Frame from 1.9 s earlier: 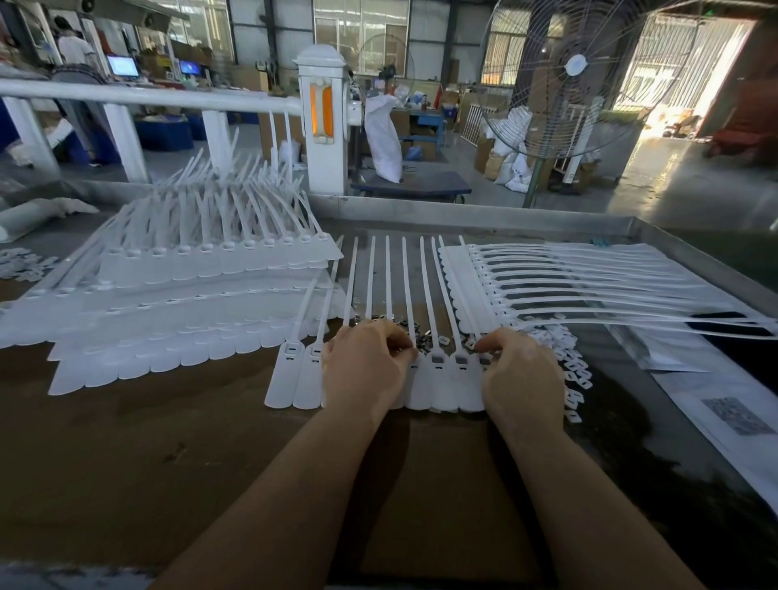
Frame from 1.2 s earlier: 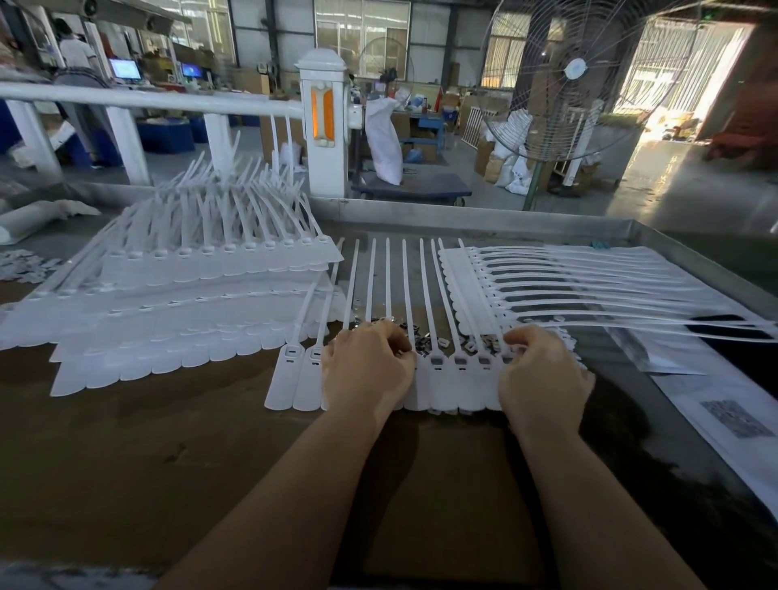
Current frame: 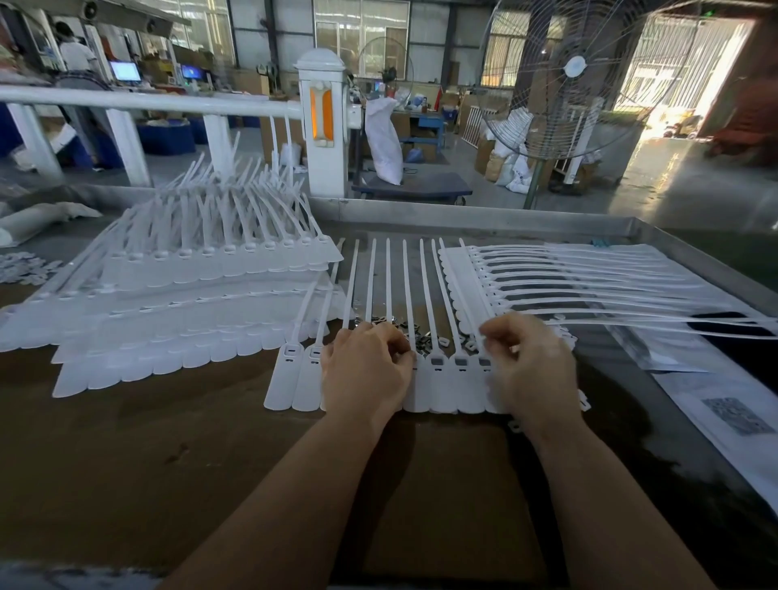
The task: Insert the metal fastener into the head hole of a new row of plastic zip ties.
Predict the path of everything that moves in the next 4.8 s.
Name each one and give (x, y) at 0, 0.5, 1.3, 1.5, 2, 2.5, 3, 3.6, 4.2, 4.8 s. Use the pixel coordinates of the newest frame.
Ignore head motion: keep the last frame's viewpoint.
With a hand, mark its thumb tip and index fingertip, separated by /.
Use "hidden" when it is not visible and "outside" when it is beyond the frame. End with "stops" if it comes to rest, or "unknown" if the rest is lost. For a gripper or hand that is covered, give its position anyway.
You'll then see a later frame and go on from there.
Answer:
left hand: (412, 342)/(408, 336) (414, 344)/(414, 339) (427, 349)/(429, 343) (429, 350)/(431, 342) (429, 351)/(431, 342) (429, 350)/(430, 342) (428, 350)/(432, 344) (425, 349)/(431, 347) (434, 344)/(430, 344) (440, 353)/(435, 343)
right hand: (489, 334)/(477, 325) (448, 356)/(438, 346) (443, 349)/(437, 341) (445, 349)/(433, 336) (450, 345)/(444, 344) (440, 351)/(440, 351) (439, 355)/(437, 351) (457, 339)/(450, 331) (446, 338)/(438, 331) (460, 339)/(454, 329)

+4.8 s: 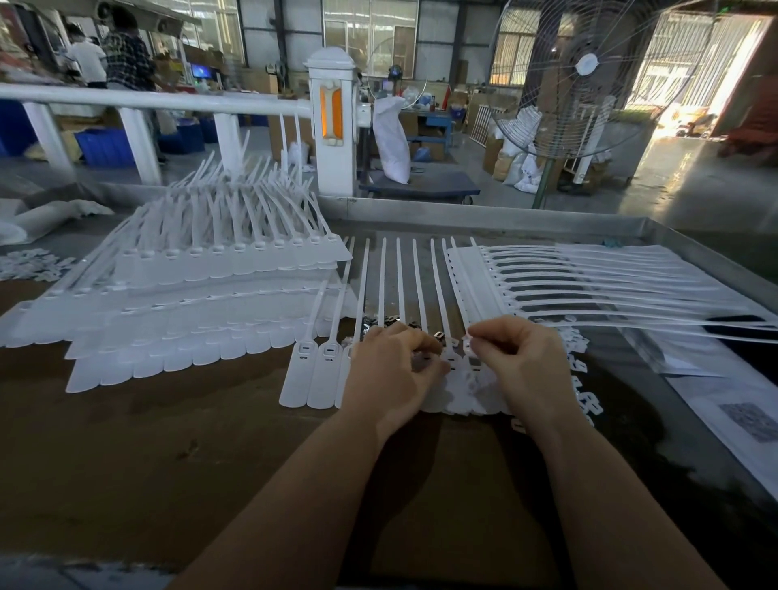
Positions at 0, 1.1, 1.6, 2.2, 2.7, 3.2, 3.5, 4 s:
right hand: (470, 339)/(464, 328) (475, 353)/(469, 348) (473, 350)/(467, 344) (473, 384)/(454, 372) (458, 382)/(459, 375) (493, 336)/(491, 333) (503, 335)/(506, 319) (503, 341)/(499, 337)

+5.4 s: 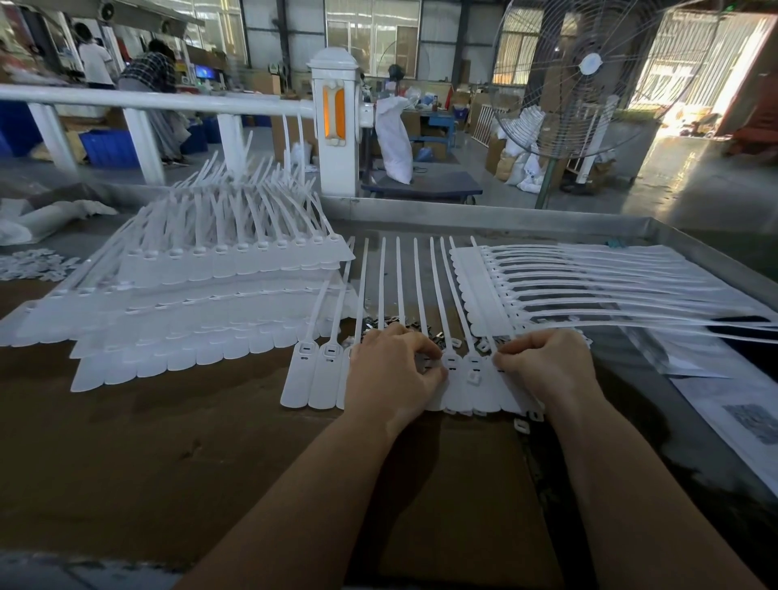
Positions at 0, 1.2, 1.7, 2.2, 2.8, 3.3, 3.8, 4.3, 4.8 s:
small white square fastener: (474, 377) (474, 377) (469, 373) (529, 341) (526, 354) (524, 356) hidden hidden hidden
right hand: (488, 354)/(492, 350) (504, 349)/(489, 353) (460, 369)/(465, 363) (534, 331)/(532, 327) (531, 346)/(523, 348) (521, 350)/(519, 352) (534, 334)/(525, 330) (569, 360)/(549, 347) (574, 353)/(571, 351)

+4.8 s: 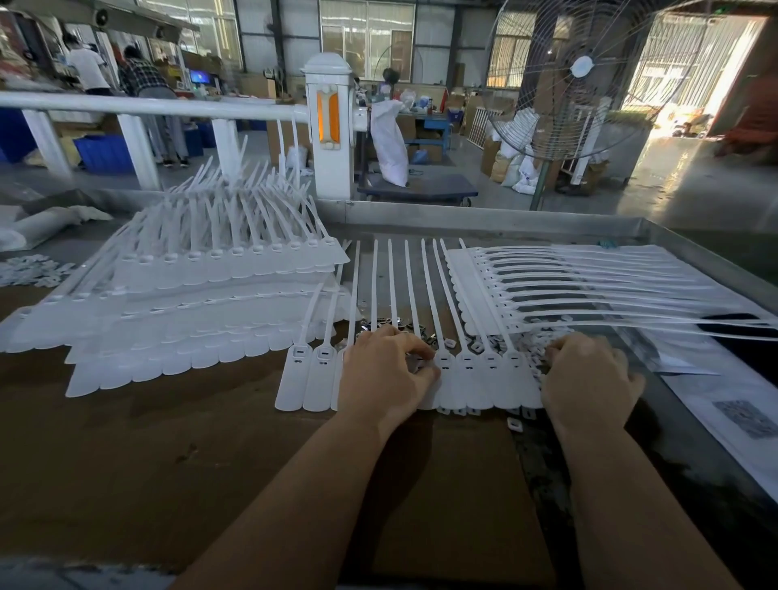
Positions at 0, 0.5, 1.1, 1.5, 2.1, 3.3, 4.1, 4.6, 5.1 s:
right hand: (567, 352)/(565, 350) (548, 327)/(543, 325) (524, 338)/(518, 338) (522, 337)/(515, 338) (511, 348)/(507, 341) (527, 334)/(514, 335) (525, 339)/(514, 343) (513, 338)/(511, 335) (519, 342)/(512, 326)

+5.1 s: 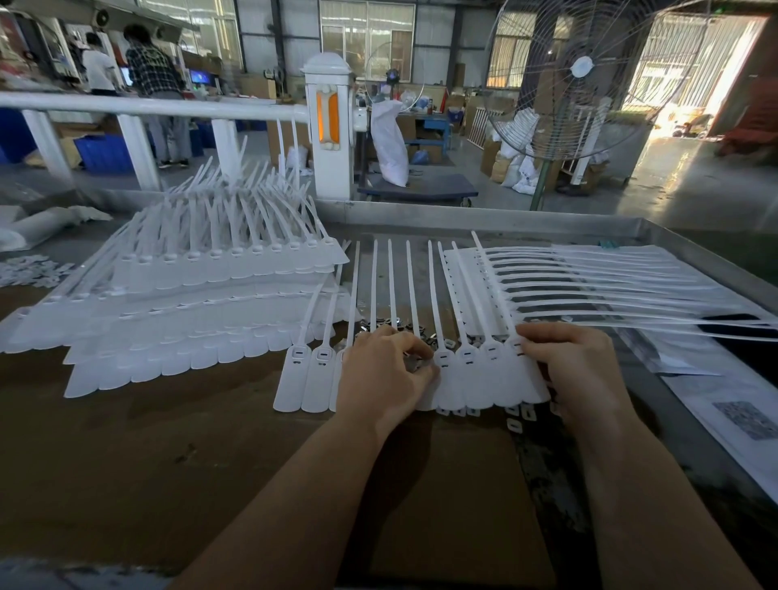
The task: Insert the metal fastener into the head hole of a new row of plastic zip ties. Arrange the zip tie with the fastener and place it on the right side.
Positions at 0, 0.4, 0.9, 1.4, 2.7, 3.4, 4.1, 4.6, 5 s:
row of white plastic zip ties: (418, 359) (417, 357) (421, 352) (435, 347) (441, 341) (431, 349) (452, 316) (502, 292) (517, 305)
left hand: (439, 356)/(433, 347) (438, 354)/(433, 345) (403, 340)/(419, 325) (386, 333)/(400, 314) (350, 331)/(351, 303) (347, 329)/(344, 303) (353, 322)/(349, 304) (357, 328)/(356, 309) (362, 331)/(361, 312)
right hand: (517, 343)/(511, 327) (521, 338)/(510, 323) (530, 333)/(523, 313) (545, 325)/(538, 313) (587, 326)/(578, 308) (539, 328)/(548, 323) (572, 308)/(572, 304) (621, 314)/(616, 313) (628, 338)/(619, 330)

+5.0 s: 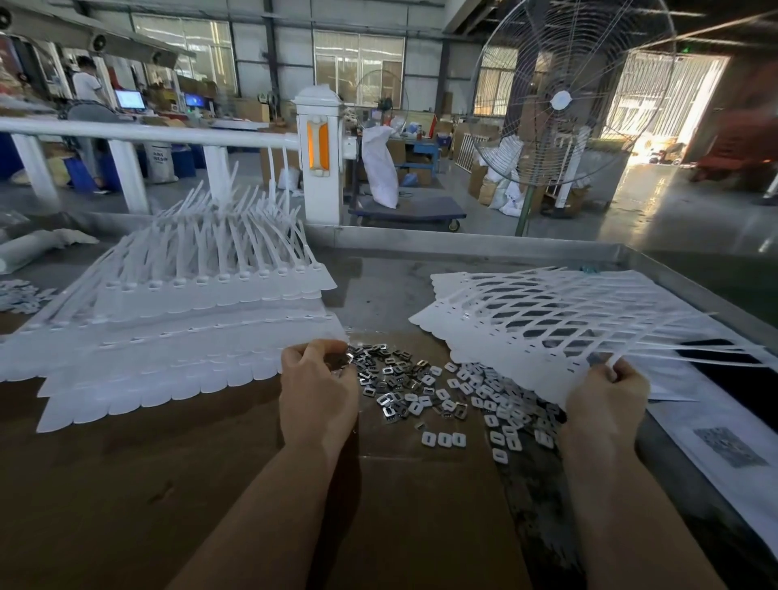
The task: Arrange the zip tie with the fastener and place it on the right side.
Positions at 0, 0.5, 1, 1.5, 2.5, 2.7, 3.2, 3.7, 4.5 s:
row of white plastic zip ties: (502, 331) (480, 327) (467, 319) stops
row of white plastic zip ties: (213, 279) (213, 279) (213, 279) (213, 279) (215, 271) (215, 269) (250, 289) (303, 291) (418, 323)
left hand: (348, 358)/(347, 339) (353, 359)/(352, 339) (356, 358)/(351, 338) (293, 312)/(276, 298) unknown
right hand: (609, 364)/(601, 356) (541, 363)/(583, 344) (427, 381)/(419, 368) (414, 388)/(409, 388) (414, 386)/(411, 391) (413, 386)/(409, 389) (413, 385)/(409, 388) (435, 373)/(433, 373) (527, 379)/(570, 311)

